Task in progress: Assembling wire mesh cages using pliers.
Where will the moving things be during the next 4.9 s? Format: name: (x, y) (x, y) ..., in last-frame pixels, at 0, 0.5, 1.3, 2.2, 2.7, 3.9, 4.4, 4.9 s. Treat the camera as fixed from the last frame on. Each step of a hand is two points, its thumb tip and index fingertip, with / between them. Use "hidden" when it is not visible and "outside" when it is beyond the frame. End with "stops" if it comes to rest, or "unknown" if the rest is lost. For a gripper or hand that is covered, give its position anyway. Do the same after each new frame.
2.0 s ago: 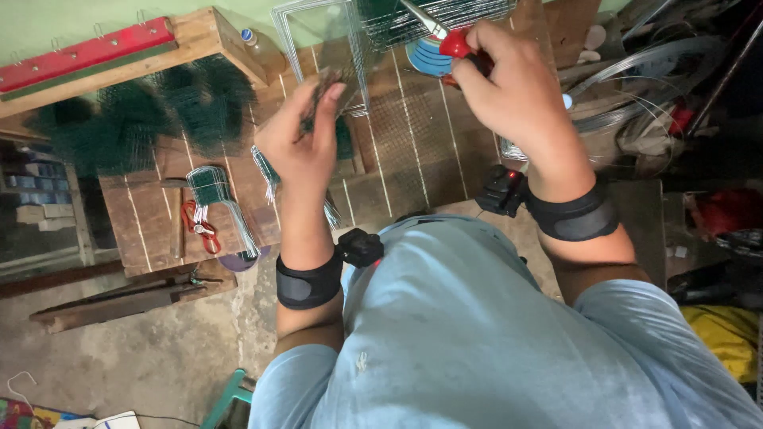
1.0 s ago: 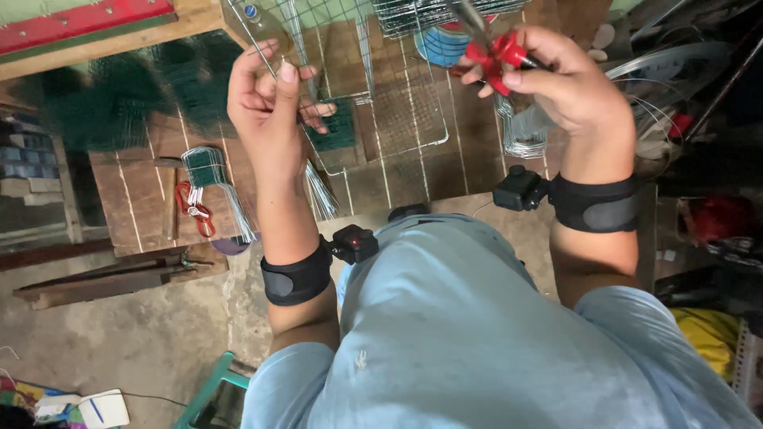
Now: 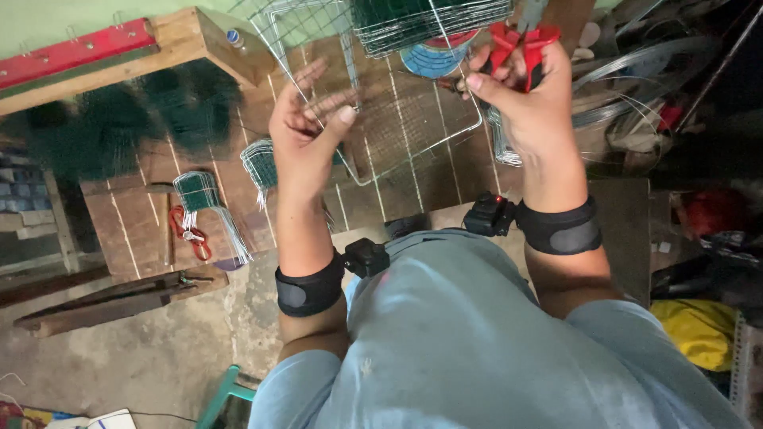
red-handled needle-nose pliers: (523, 37) (494, 77) (465, 71) (481, 62) (458, 51) (473, 54) (487, 90) (503, 37)
green mesh panel with wire frame: (364, 60) (260, 18) (399, 50) (283, 20) (335, 46) (318, 17) (338, 40) (312, 39)
left hand: (346, 113)/(317, 64) (321, 84)/(306, 68) (342, 96)/(343, 78) (307, 79)/(288, 60) (328, 91)/(320, 74) (312, 69)/(280, 40) (299, 74)/(279, 40) (267, 76)/(243, 47)
right hand: (473, 80)/(504, 66) (553, 63)/(495, 77) (493, 75)/(455, 77) (500, 80)/(485, 86) (464, 67)/(483, 71) (478, 71)/(499, 63) (511, 99)/(512, 108) (527, 64)/(510, 50)

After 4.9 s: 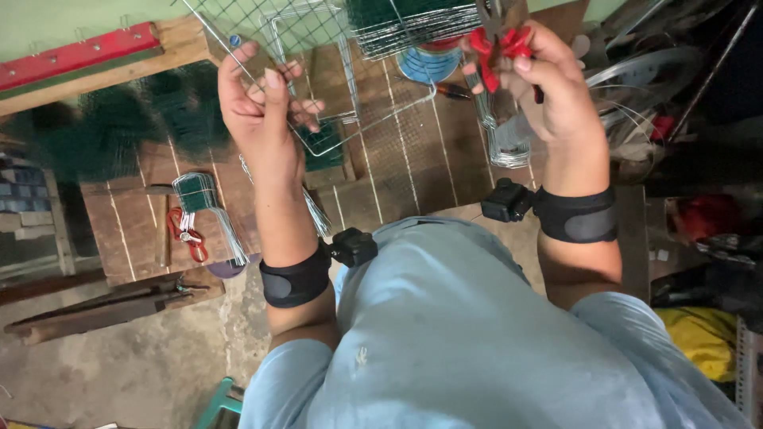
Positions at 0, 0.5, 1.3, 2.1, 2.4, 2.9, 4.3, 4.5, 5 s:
red-handled needle-nose pliers: (497, 39) (506, 34) (495, 72) (521, 34) (499, 31) (480, 51) (451, 77) (450, 69) (443, 73)
green mesh panel with wire frame: (316, 42) (312, 34) (344, 57) (313, 30) (324, 38) (339, 51) (189, 64) (219, 75) (233, 83)
left hand: (272, 75)/(249, 48) (257, 77)/(245, 45) (266, 84)/(270, 55) (292, 80)/(260, 68) (284, 83)/(264, 67) (284, 89)/(274, 69) (294, 96)/(288, 80) (307, 96)/(299, 79) (307, 101)/(293, 89)
right hand: (520, 64)/(504, 52) (510, 61)/(516, 66) (488, 87)/(521, 73) (515, 61)/(532, 57) (513, 61)/(526, 56) (475, 86)/(506, 59) (489, 72)/(438, 69) (488, 66)/(433, 75) (482, 66)/(428, 88)

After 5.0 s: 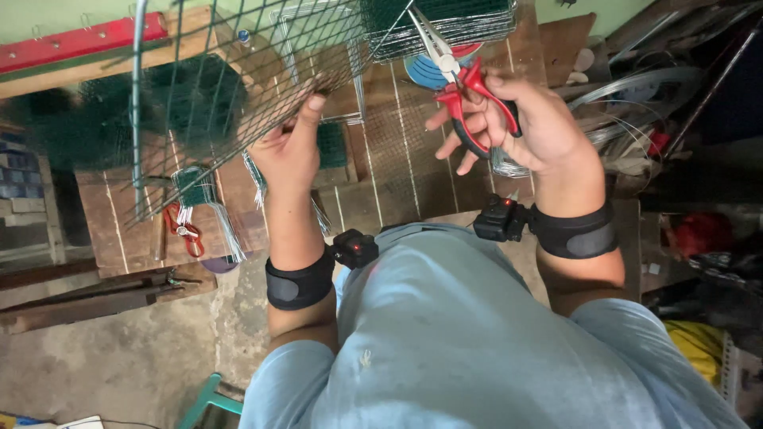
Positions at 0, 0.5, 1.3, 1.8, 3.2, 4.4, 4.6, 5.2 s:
red-handled needle-nose pliers: (457, 80) (453, 73) (463, 96) (469, 91) (472, 65) (476, 63) (474, 65) (467, 88)
green mesh panel with wire frame: (244, 77) (374, 127) (275, 25) (244, 24) (334, 41) (308, 50) (314, 48) (315, 37)
left hand: (318, 99)/(305, 87) (345, 105)/(342, 94) (289, 68)/(290, 56) (291, 70)/(284, 50) (321, 84)/(324, 48) (347, 90)/(340, 71) (348, 92)/(344, 72) (293, 83)/(280, 50)
right hand: (497, 75)/(441, 93) (487, 68)/(430, 84) (497, 88)/(456, 92) (501, 102)/(464, 92) (466, 98)/(487, 74) (492, 72)/(487, 82) (492, 74)/(486, 83) (491, 87)/(494, 99)

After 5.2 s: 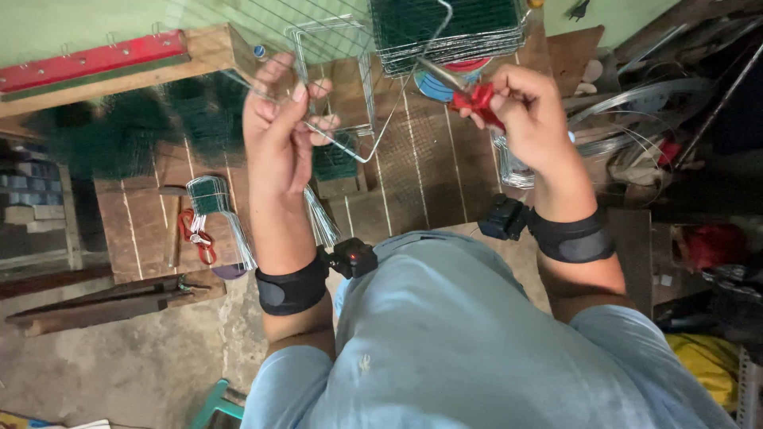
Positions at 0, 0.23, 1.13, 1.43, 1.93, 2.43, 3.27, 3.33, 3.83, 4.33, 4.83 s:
red-handled needle-nose pliers: (470, 97) (457, 88) (440, 117) (443, 117) (440, 118) (438, 117) (433, 108) (432, 108) (432, 127) (434, 107) (435, 98)
green mesh panel with wire frame: (322, 48) (297, 54) (231, 66) (243, 77) (240, 82) (288, 96) (341, 108) (340, 102) (298, 55) (249, 76) (310, 73)
left hand: (300, 91)/(289, 59) (299, 91)/(275, 58) (331, 109)/(320, 88) (335, 112)/(325, 92) (337, 110)/(330, 91) (338, 116)/(328, 103) (344, 118)/(341, 112) (342, 117)/(340, 112) (288, 96)/(275, 69) (321, 107)/(299, 83) (344, 108)/(332, 95)
right hand: (494, 96)/(496, 107) (482, 96)/(470, 99) (474, 110)/(428, 118) (476, 109)/(433, 118) (476, 112)/(431, 119) (472, 106)/(425, 122) (463, 102)/(426, 121) (463, 102)/(427, 118) (467, 111)/(451, 140) (455, 108)/(440, 110) (453, 105)/(443, 108)

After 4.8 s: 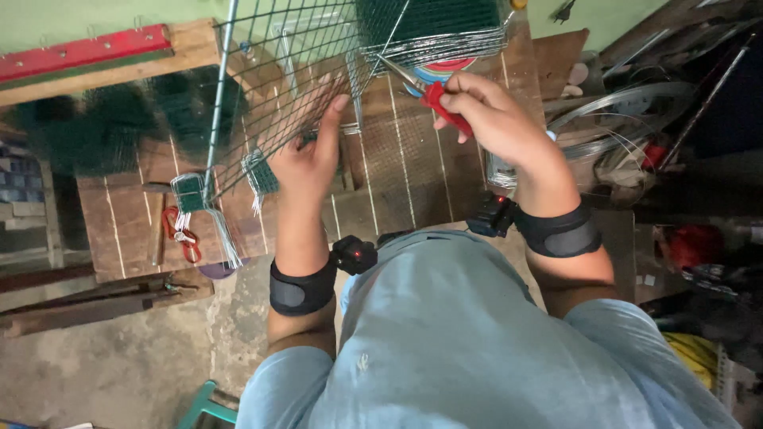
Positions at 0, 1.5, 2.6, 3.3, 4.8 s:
red-handled needle-nose pliers: (429, 93) (514, 43) (532, 13) (429, 68) (440, 85)
green mesh panel with wire frame: (304, 66) (303, 15) (277, 3) (230, 7) (271, 22)
left hand: (339, 102)/(326, 88) (291, 79)/(262, 70) (244, 73)/(230, 53) (229, 79)/(224, 95) (205, 73)/(204, 55)
right hand: (447, 99)/(438, 103) (501, 76)/(499, 51) (556, 29)/(528, 14) (470, 67)/(416, 63) (477, 75)/(434, 93)

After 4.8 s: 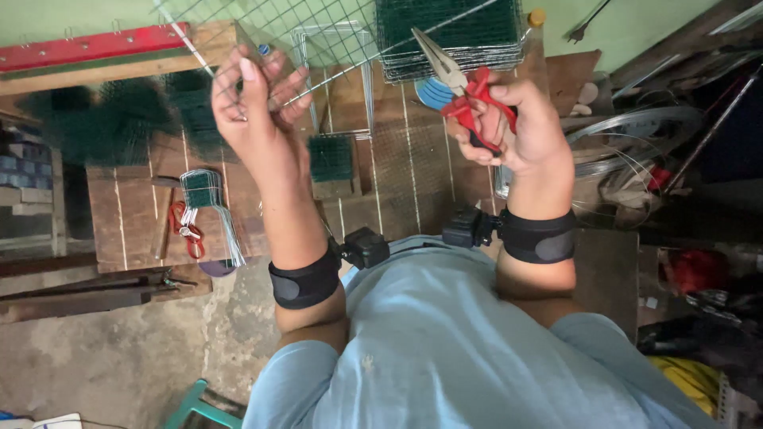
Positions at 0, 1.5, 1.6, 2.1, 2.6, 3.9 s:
red-handled needle-nose pliers: (465, 94) (460, 83) (465, 81) (489, 73) (449, 94) (446, 98)
green mesh panel with wire frame: (310, 24) (336, 50) (316, 35) (326, 16) (277, 24) (324, 27)
left hand: (244, 68)/(242, 51) (317, 100)/(313, 88) (301, 89)/(296, 75) (292, 70)/(302, 57) (302, 76)/(290, 56) (336, 87)/(330, 71)
right hand: (502, 87)/(458, 102) (483, 89)/(458, 88) (486, 92)/(463, 85) (503, 84)/(505, 94) (480, 99)/(448, 89) (470, 109)/(442, 99)

